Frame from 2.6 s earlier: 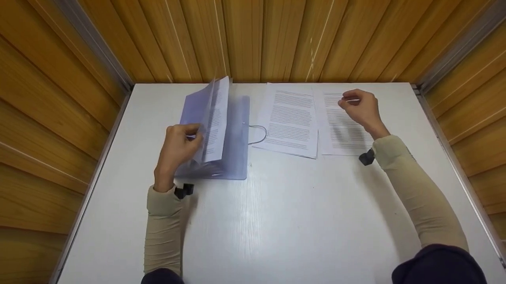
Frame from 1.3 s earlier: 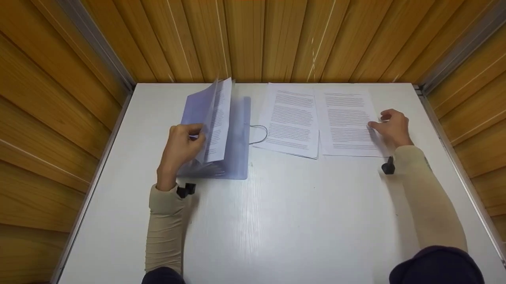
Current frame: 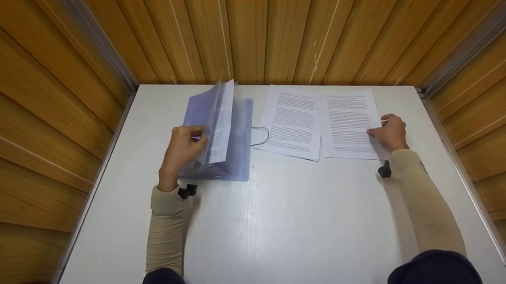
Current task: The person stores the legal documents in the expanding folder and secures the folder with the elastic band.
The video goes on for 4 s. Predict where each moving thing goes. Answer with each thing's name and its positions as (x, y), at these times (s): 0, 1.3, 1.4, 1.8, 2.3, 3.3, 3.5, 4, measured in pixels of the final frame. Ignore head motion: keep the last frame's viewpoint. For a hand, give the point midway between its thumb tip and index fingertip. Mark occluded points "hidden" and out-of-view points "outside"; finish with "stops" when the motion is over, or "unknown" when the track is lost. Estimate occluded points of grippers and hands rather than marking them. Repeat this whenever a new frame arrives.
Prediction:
printed white document sheet: (350, 123) (353, 123) (353, 122) (354, 119) (353, 118) (338, 115) (331, 115) (320, 115)
right hand: (380, 128) (388, 126) (388, 126) (388, 127) (388, 127) (373, 124) (367, 124) (357, 124)

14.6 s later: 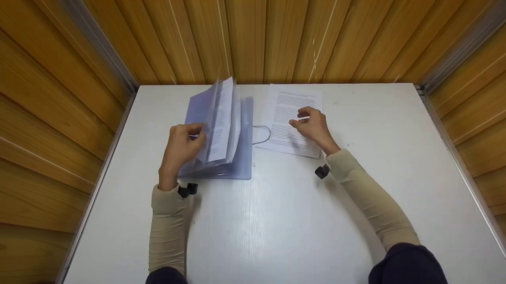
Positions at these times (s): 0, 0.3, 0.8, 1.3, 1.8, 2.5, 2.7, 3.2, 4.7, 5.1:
stack of printed white documents: (292, 120) (292, 120) (292, 120) (293, 120) (293, 121) (298, 120) (299, 120) (303, 121) (311, 117) (306, 115)
right hand: (298, 119) (309, 120) (321, 122) (321, 126) (321, 127) (328, 126) (331, 125) (334, 126) (344, 125) (341, 123)

